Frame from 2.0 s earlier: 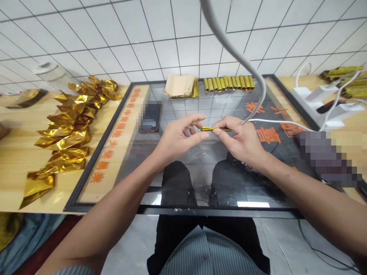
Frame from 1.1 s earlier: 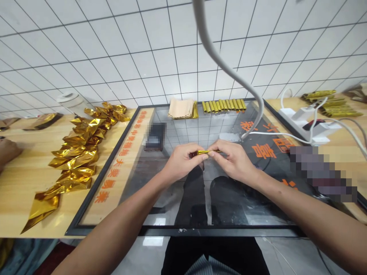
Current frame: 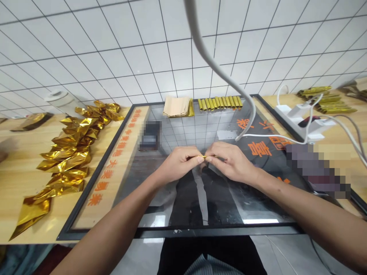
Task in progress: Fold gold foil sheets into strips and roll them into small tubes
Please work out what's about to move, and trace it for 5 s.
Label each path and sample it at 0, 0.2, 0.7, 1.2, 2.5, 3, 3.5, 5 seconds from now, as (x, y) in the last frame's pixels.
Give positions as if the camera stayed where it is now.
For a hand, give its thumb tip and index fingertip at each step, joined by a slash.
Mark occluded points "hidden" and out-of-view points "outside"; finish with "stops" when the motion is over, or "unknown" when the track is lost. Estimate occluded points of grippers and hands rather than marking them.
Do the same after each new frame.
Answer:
right hand: (207, 158)/(207, 164) (208, 158)/(207, 163) (211, 155)/(209, 161) (210, 155)/(209, 160) (203, 150)/(206, 148) (205, 152)/(207, 152) (204, 150)/(209, 155) (201, 153)/(204, 155)

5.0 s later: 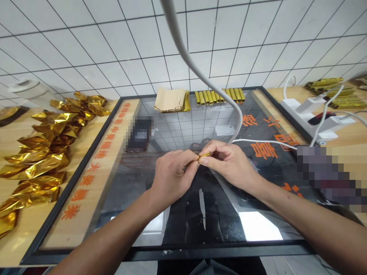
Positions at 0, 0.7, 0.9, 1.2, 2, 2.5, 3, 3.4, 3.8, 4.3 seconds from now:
left hand: (195, 160)/(196, 167) (197, 159)/(199, 164) (194, 159)/(197, 164) (196, 159)/(197, 162) (197, 160)/(198, 163) (201, 161)/(198, 169) (199, 161)/(195, 169) (199, 159)/(196, 167) (201, 164)/(196, 175) (200, 160)/(197, 169)
right hand: (198, 159)/(201, 161) (201, 154)/(201, 158) (203, 153)/(202, 155) (203, 155)/(202, 160) (205, 156)/(203, 161) (205, 157)/(205, 164) (205, 157)/(205, 164) (204, 161)/(201, 163) (204, 163)/(203, 169) (204, 158)/(203, 162)

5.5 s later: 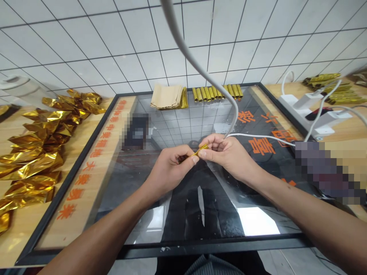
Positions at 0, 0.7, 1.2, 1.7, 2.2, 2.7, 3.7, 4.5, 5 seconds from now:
folded gold foil strip: (198, 152) (201, 154) (199, 146) (195, 146) (193, 147) (192, 140) (192, 140) (192, 141) (195, 143)
left hand: (199, 157)/(194, 167) (203, 157)/(202, 168) (202, 154)/(202, 155) (194, 144)/(196, 154) (192, 143)/(196, 150) (190, 148)/(189, 138) (183, 141)/(188, 138) (186, 145)/(190, 136) (184, 151)/(194, 137)
right hand: (197, 155)/(201, 150) (203, 148)/(207, 152) (202, 143)/(201, 140) (200, 148)/(204, 134) (200, 147)/(206, 143) (204, 142)/(211, 141) (204, 142)/(210, 136) (201, 148)/(206, 141) (202, 147)/(206, 146)

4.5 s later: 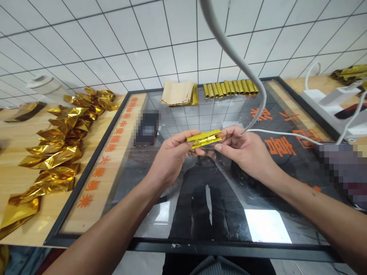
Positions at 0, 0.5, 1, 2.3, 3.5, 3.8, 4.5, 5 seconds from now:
folded gold foil strip: (204, 139) (206, 141) (208, 146) (211, 148) (210, 150) (209, 150) (210, 151) (207, 150)
left hand: (198, 143)/(202, 134) (195, 149)/(206, 134) (203, 153)/(210, 150) (208, 150)/(211, 157) (211, 154)/(217, 152) (205, 152)/(210, 157) (210, 153)/(212, 152) (211, 150)/(208, 149)
right hand: (214, 146)/(218, 139) (214, 145)/(218, 144) (213, 151)/(214, 136) (215, 150)/(217, 147) (215, 150)/(216, 146) (214, 151)/(214, 144) (214, 151)/(214, 144) (214, 151)/(211, 140)

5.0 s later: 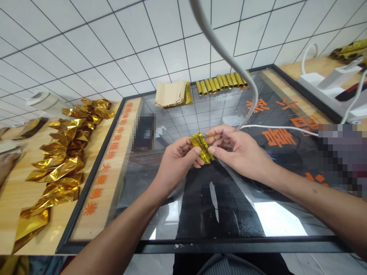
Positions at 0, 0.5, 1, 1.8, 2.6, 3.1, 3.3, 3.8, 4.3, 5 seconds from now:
folded gold foil strip: (202, 148) (203, 146) (206, 150) (202, 143) (204, 143) (198, 151) (202, 156) (201, 147) (201, 142) (203, 140)
left hand: (205, 148)/(203, 147) (200, 142)/(193, 135) (197, 145)/(198, 144) (190, 139)/(190, 137) (196, 144)/(190, 132) (197, 144)/(194, 135) (202, 147)/(200, 137) (201, 146)/(199, 137) (194, 154)/(194, 133) (203, 145)/(202, 141)
right hand: (209, 149)/(206, 138) (209, 146)/(204, 143) (211, 144)/(208, 146) (209, 148)/(208, 139) (209, 144)/(209, 140) (207, 152)/(205, 136) (207, 153)/(202, 137) (205, 148)/(211, 147) (211, 139)/(218, 137) (210, 137)/(217, 136)

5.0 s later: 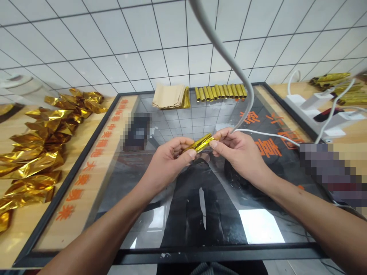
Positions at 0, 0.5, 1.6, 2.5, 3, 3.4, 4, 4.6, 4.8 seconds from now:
folded gold foil strip: (200, 145) (201, 149) (197, 151) (203, 139) (200, 143) (198, 144) (201, 140) (193, 145) (193, 143)
left hand: (199, 151)/(198, 146) (201, 157)/(205, 150) (194, 157)/(201, 151) (191, 145)/(188, 153) (200, 151)/(198, 154) (200, 151)/(196, 153) (191, 141)/(189, 154) (195, 151)/(199, 144) (196, 149)/(199, 143)
right hand: (207, 143)/(213, 143) (204, 154)/(204, 140) (203, 154)/(205, 154) (214, 136)/(217, 140) (203, 146)/(207, 149) (204, 146)/(207, 150) (211, 137)/(219, 148) (205, 147)/(208, 144) (207, 149)/(211, 138)

